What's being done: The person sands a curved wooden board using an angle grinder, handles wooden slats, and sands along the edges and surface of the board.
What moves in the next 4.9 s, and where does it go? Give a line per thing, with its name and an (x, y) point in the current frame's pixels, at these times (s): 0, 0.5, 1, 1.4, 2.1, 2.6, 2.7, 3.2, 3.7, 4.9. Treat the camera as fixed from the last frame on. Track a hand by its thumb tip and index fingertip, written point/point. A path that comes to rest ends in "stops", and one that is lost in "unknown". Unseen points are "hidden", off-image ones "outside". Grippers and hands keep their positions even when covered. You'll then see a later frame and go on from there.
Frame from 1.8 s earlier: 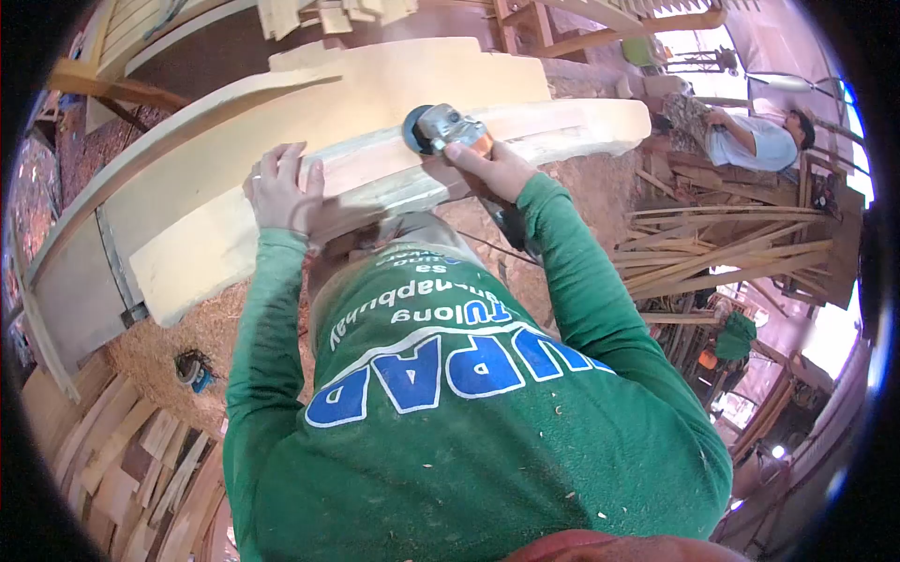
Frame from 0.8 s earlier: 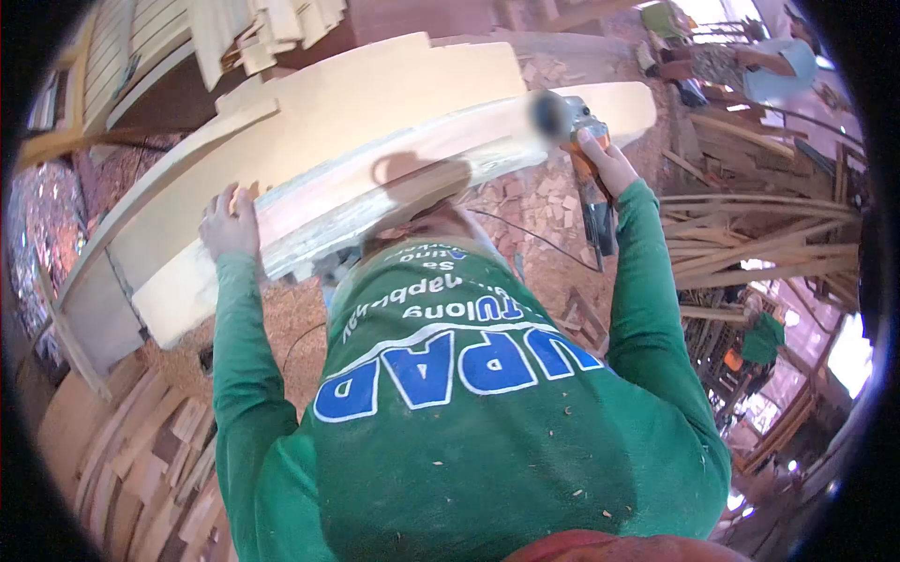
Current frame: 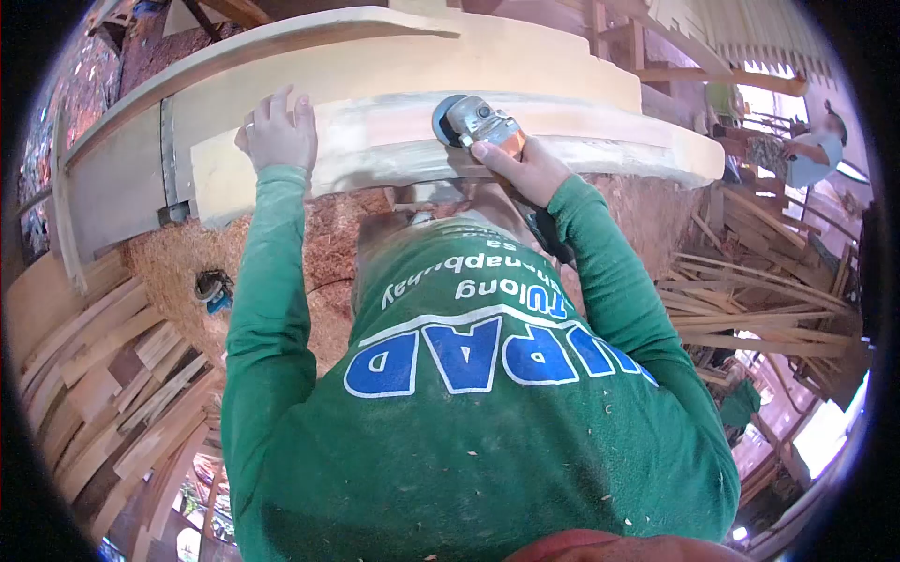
orange and silver angle grinder: (503, 143) (425, 144) (618, 161) (670, 172) (688, 161) (582, 133) (548, 130) (404, 130) (583, 131) (719, 200)
pinkish wooden slat: (457, 129) (482, 132) (544, 126) (580, 136) (576, 128) (516, 123) (489, 122) (438, 119) (537, 119) (563, 121)
left hand: (306, 100)/(290, 88) (305, 105)/(289, 94) (480, 117)/(467, 84) (489, 111)/(469, 83) (490, 104)/(465, 85) (388, 85)/(373, 72) (328, 90)/(312, 78) (266, 116)/(248, 107) (432, 139)/(422, 102) (444, 131)/(426, 113)
right hand: (478, 149)/(483, 149) (397, 164)/(419, 162) (602, 154)/(594, 157) (669, 163)/(653, 176) (690, 145)/(673, 162) (564, 131)/(568, 154) (527, 132)/(537, 150) (375, 154)/(399, 144) (566, 128)/(558, 133) (718, 192)/(707, 190)

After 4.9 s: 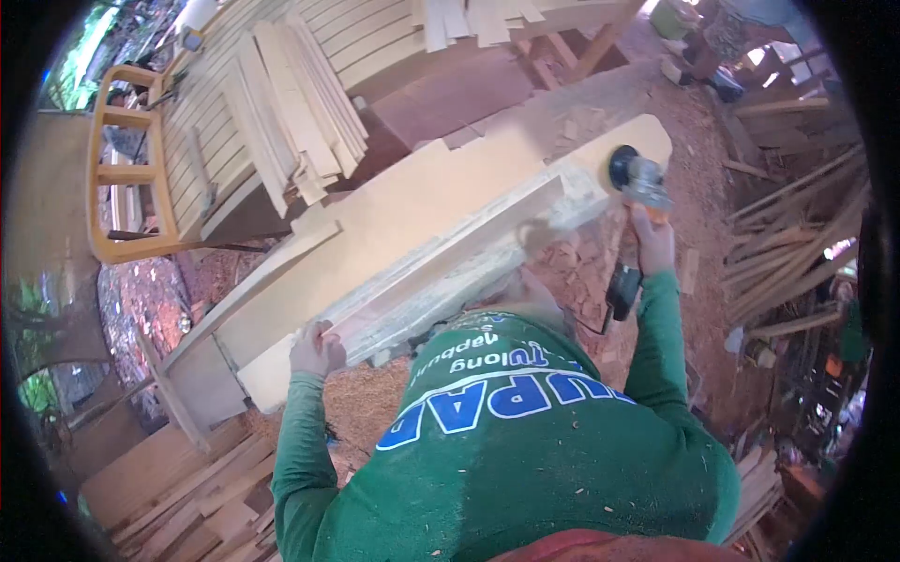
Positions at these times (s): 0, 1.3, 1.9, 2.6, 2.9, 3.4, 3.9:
orange and silver angle grinder: (648, 211) (602, 176) (617, 220) (544, 357) (444, 353) (422, 312) (602, 212)
pinkish wooden slat: (443, 250) (294, 94) hidden hidden hidden hidden hidden
pale wooden slat: hidden hidden (373, 108) (365, 346) (357, 345) (406, 309) (428, 277)
left hand: (336, 338)/(325, 328) (329, 148)/(316, 152) (387, 202)/(378, 191) (320, 380)/(307, 349) (322, 371)/(305, 347) (310, 344)/(291, 334) (310, 344)/(289, 333)
right hand: (634, 207)/(630, 207) (579, 189)/(581, 179) (596, 226)/(598, 212) (519, 361)/(532, 339) (421, 369)/(435, 349) (400, 336)/(425, 315) (595, 208)/(592, 215)

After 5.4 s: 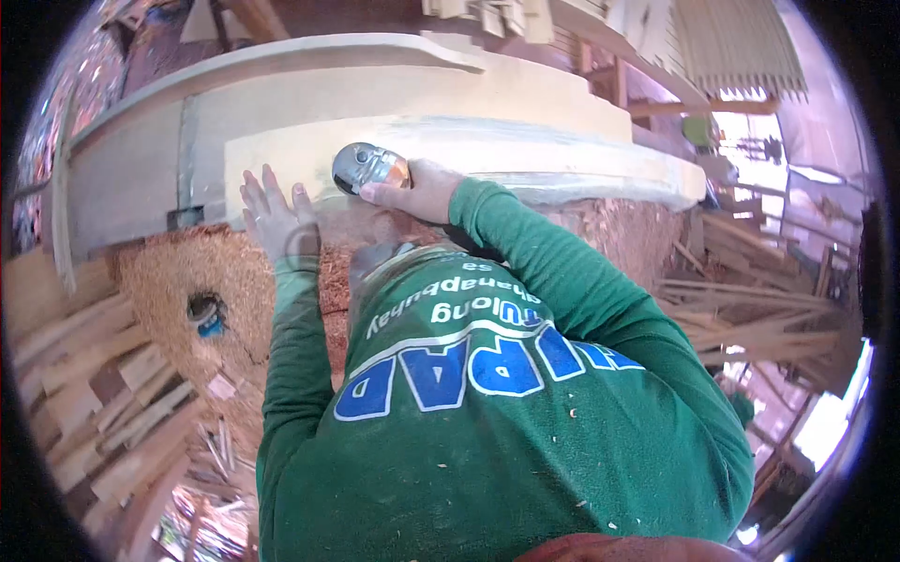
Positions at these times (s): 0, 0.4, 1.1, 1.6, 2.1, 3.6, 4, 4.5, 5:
orange and silver angle grinder: (394, 176) (572, 174) (686, 200) (624, 178) (486, 164) (645, 178) (685, 193) (647, 194) (535, 179)
pale wooden slat: (471, 156) (540, 155) (591, 162) (549, 157) (479, 157) (606, 159) (616, 156) (597, 160) (511, 162)
left hand: (299, 186)/(265, 167) (434, 143)/(409, 105) (461, 121)/(436, 92) (498, 191)/(498, 154) (287, 213)/(261, 195) (486, 126)/(470, 95) (484, 123)/(466, 98) (481, 122)/(465, 94) (337, 125)/(317, 101)
right hand: (368, 193)/(396, 187) (561, 172)/(551, 181) (692, 188)/(673, 198) (621, 172)/(606, 186) (467, 167)/(475, 183) (645, 171)/(623, 177) (688, 180)/(671, 198) (646, 187)/(632, 194) (520, 182)/(521, 198)

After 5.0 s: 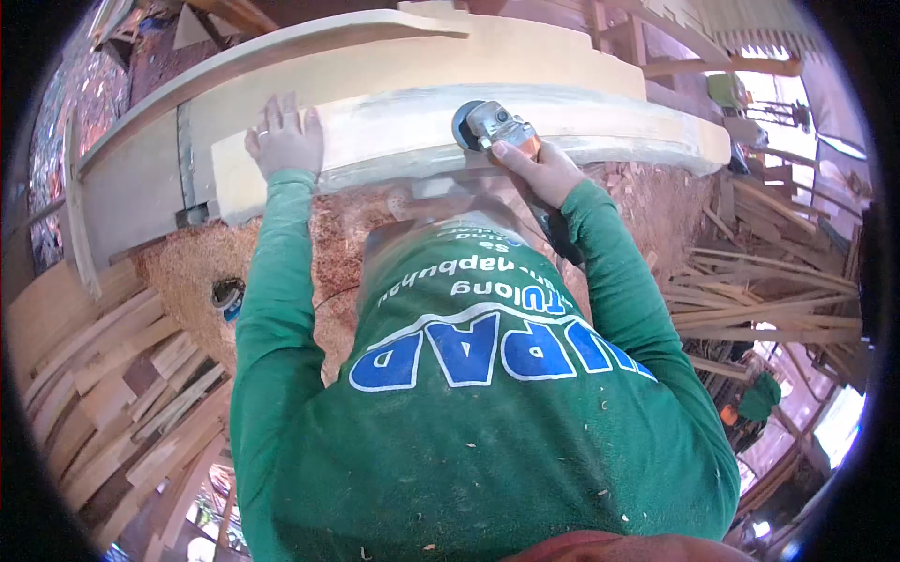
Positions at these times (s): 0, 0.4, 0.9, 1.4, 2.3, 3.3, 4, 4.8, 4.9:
orange and silver angle grinder: (519, 146) (386, 160) (499, 146) (663, 160) (635, 142) (349, 151) (614, 140) (698, 165) (675, 157)
pale wooden slat: (481, 131) (450, 136) (492, 128) (611, 121) (553, 117) (447, 123) (565, 115) (640, 121) (639, 127)
left hand: (310, 113)/(288, 93) (254, 176)/(227, 162) (349, 138)/(331, 116) (535, 121)/(518, 78) (510, 149)/(509, 120) (282, 196)/(263, 177) (476, 124)/(457, 101) (556, 102)/(536, 98) (560, 101)/(540, 99)
right hand: (497, 151)/(508, 167) (352, 183)/(389, 175) (475, 156)/(488, 151) (661, 153)/(647, 165) (630, 137)/(616, 145) (327, 174)/(356, 161) (603, 141)/(594, 146) (697, 159)/(680, 164) (677, 157)/(659, 160)

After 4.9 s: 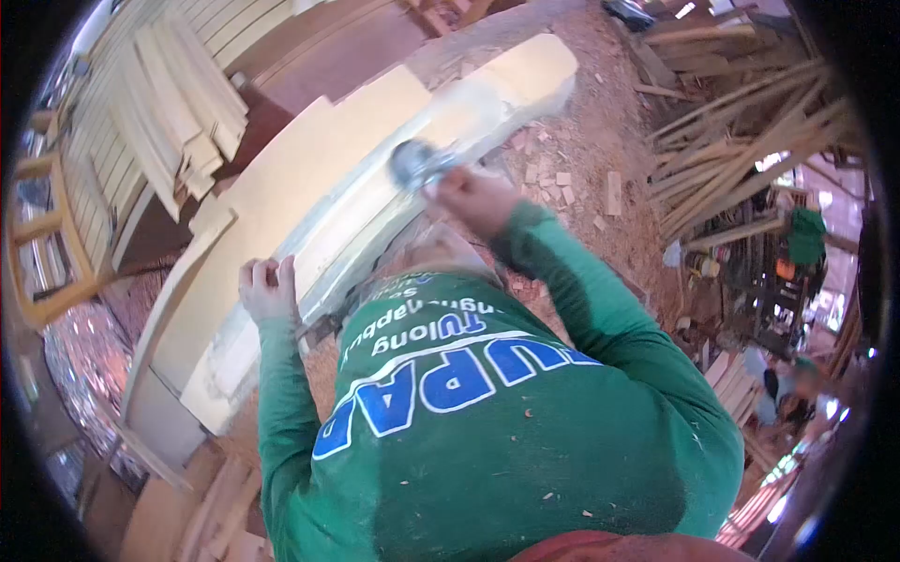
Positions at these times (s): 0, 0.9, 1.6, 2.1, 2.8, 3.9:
orange and silver angle grinder: (443, 183) (387, 242) (241, 378) (335, 268) (544, 213) (339, 299)
pale wooden slat: (366, 208) (276, 310) (257, 347) (299, 294) (388, 195) (356, 226)
left hand: (288, 260)/(277, 272) (313, 311)/(289, 289) (223, 409)/(203, 407) (270, 337)/(257, 330) (306, 285)/(291, 270) (258, 327)/(249, 321)
right hand: (430, 195)/(435, 195) (366, 256)/(385, 246) (237, 403)/(250, 379) (312, 295)/(334, 275) (530, 208)/(525, 214) (320, 332)/(349, 310)

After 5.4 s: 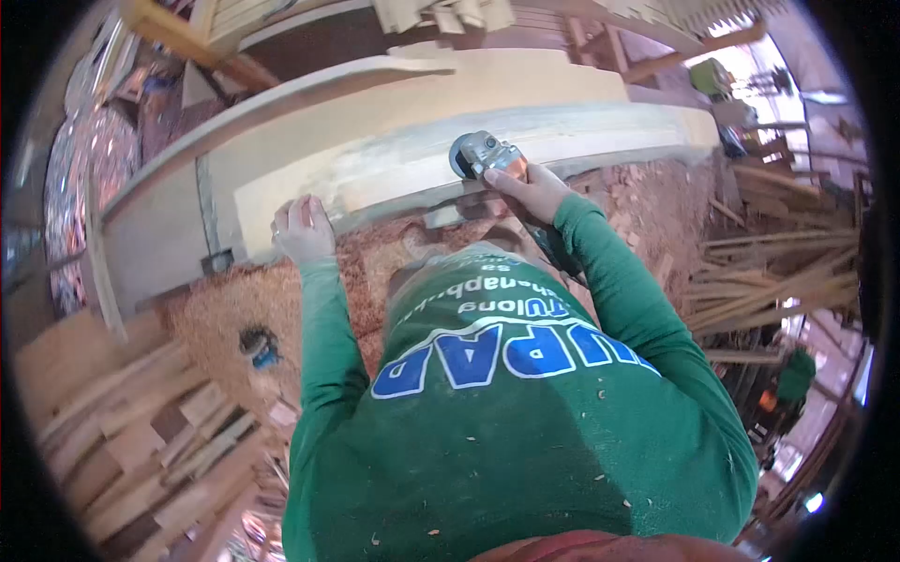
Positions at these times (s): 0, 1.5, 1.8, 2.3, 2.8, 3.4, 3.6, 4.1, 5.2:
orange and silver angle grinder: (509, 169) (653, 159) (664, 155) (695, 160) (696, 155) (595, 162) (547, 167) (469, 174) (683, 160)
pale wooden slat: (471, 164) (605, 143) (613, 142) (660, 151) (652, 147) (564, 155) (497, 174) (539, 155) (628, 141)
left hand: (314, 200)/(306, 198) (459, 157)/(440, 156) (455, 159)/(437, 157) (550, 141)/(530, 137) (541, 134)/(520, 133) (422, 155)/(416, 150) (328, 178)/(319, 174) (311, 228)/(299, 225) (516, 153)/(501, 139)
right hand: (488, 177)/(491, 182) (649, 156)/(637, 159) (660, 152)/(649, 160) (695, 151)/(679, 167) (695, 146)/(681, 161) (587, 156)/(574, 141) (528, 171)/(525, 172) (451, 198)/(455, 188) (680, 153)/(666, 169)

